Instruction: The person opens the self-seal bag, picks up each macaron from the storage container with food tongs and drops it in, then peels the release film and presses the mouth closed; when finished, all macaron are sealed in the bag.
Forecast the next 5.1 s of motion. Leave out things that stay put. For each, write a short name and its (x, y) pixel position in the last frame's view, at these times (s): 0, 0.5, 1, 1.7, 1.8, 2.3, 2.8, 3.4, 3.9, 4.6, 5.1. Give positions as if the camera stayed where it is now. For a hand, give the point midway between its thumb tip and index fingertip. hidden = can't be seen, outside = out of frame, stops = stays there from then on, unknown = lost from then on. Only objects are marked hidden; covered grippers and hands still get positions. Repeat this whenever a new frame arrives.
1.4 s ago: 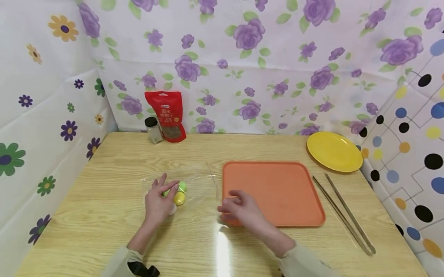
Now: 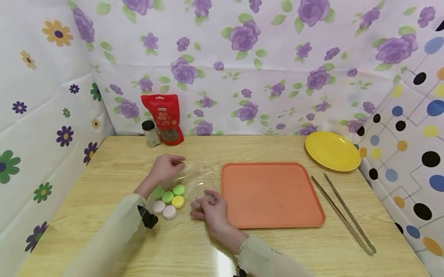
clear self-seal bag with macarons: (180, 194) (182, 192) (192, 171) (226, 202) (229, 208) (229, 226) (229, 240) (234, 242) (240, 227) (246, 222) (246, 222)
thin release film strip: hidden hidden hidden hidden hidden hidden hidden hidden (267, 183) (358, 183) (361, 201)
left hand: (184, 162) (191, 164) (167, 148) (188, 187) (193, 193) (205, 205) (209, 209) (215, 213) (205, 204) (205, 200) (206, 199)
right hand: (200, 195) (201, 193) (214, 162) (255, 183) (259, 190) (231, 202) (204, 204) (213, 203) (269, 162) (369, 160) (361, 187)

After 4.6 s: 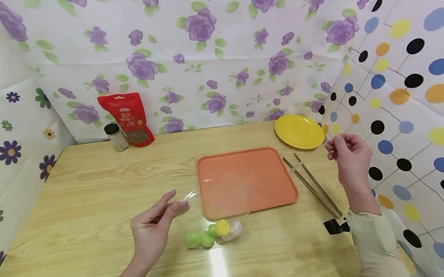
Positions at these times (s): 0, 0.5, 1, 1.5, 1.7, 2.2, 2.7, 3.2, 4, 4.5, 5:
clear self-seal bag with macarons: (218, 212) (219, 212) (217, 212) (211, 213) (208, 213) (207, 214) (208, 212) (210, 213) (208, 223) (208, 219) (212, 217)
thin release film strip: (306, 159) (319, 176) (308, 182) stops
left hand: (175, 197) (176, 196) (174, 196) (171, 194) (170, 192) (168, 193) (168, 197) (172, 201) (182, 208) (179, 212) (175, 210)
right hand: (326, 138) (324, 163) unknown

